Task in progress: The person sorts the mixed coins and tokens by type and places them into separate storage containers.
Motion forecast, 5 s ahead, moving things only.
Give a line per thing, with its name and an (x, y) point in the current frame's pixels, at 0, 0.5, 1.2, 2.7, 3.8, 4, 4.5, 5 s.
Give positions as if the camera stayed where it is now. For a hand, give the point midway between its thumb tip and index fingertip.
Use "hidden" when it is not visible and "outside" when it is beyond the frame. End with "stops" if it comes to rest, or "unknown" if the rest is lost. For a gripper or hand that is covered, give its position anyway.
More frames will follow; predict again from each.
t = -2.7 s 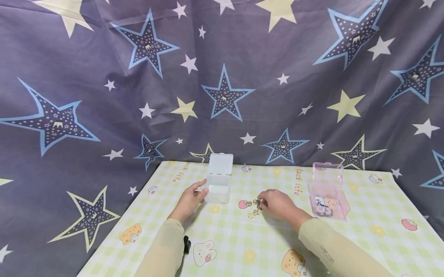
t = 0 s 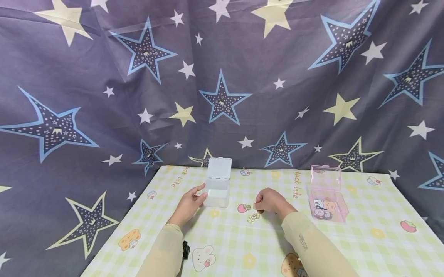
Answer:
small gold coin: (255, 206) (254, 206) (253, 206) (253, 192) (236, 186) (232, 186) (226, 190) (225, 192)
right hand: (251, 206) (250, 206) (249, 205) (247, 190) (230, 184) (226, 184) (221, 187) (220, 189)

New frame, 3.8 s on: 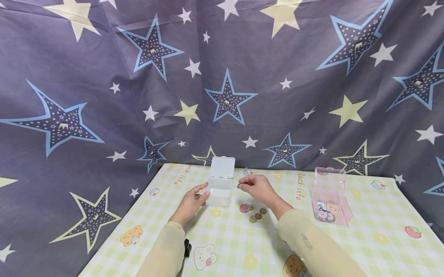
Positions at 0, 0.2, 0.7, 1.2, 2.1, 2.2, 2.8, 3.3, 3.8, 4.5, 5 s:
small gold coin: (239, 186) (235, 186) (229, 189) (228, 191) (228, 193) (228, 193) (228, 193) hidden hidden hidden hidden
right hand: (233, 183) (230, 183) (224, 186) (223, 189) (222, 190) (222, 190) (221, 190) (242, 192) (259, 207) (258, 211) (259, 210)

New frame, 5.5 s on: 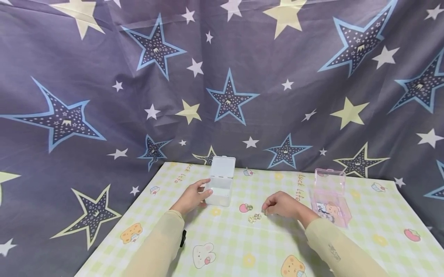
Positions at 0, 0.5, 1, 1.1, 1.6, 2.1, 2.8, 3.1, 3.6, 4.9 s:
small gold coin: (265, 213) (264, 199) (257, 184) (256, 184) (250, 184) (243, 184) (236, 185) (233, 187) (227, 189) (220, 191)
right hand: (259, 210) (258, 196) (253, 181) (251, 181) (245, 181) (239, 181) (232, 183) (228, 184) (222, 187) (215, 188)

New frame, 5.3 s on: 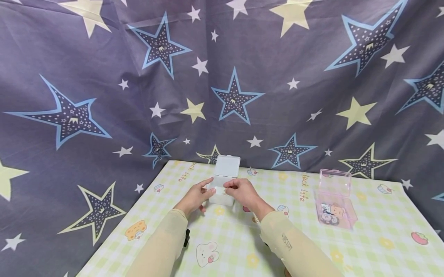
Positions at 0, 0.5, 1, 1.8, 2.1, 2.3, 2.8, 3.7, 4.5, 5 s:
small gold coin: (261, 216) (261, 216) (261, 216) (261, 216) (261, 216) (261, 216) (261, 215) (262, 215) (263, 215) (260, 207)
right hand: (219, 188) (222, 188) (246, 193) (259, 211) (256, 212) (254, 213) (254, 216) (257, 214) (258, 212) (254, 204)

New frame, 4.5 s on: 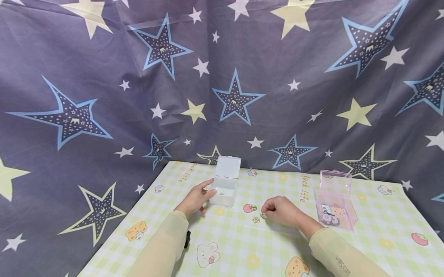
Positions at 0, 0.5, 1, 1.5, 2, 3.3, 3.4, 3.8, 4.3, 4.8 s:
small gold coin: (264, 215) (261, 207) (246, 193) (240, 190) (234, 186) (226, 189) (225, 189) (224, 190) (225, 192) hidden
right hand: (258, 213) (254, 205) (242, 192) (236, 189) (230, 184) (221, 187) stops

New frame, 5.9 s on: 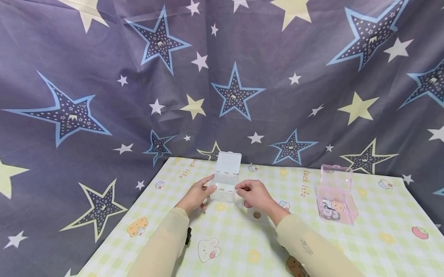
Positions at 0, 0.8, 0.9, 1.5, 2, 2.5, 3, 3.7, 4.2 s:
right hand: (231, 189) (258, 196) (258, 198) (253, 210) (251, 213) (249, 215) (251, 216) stops

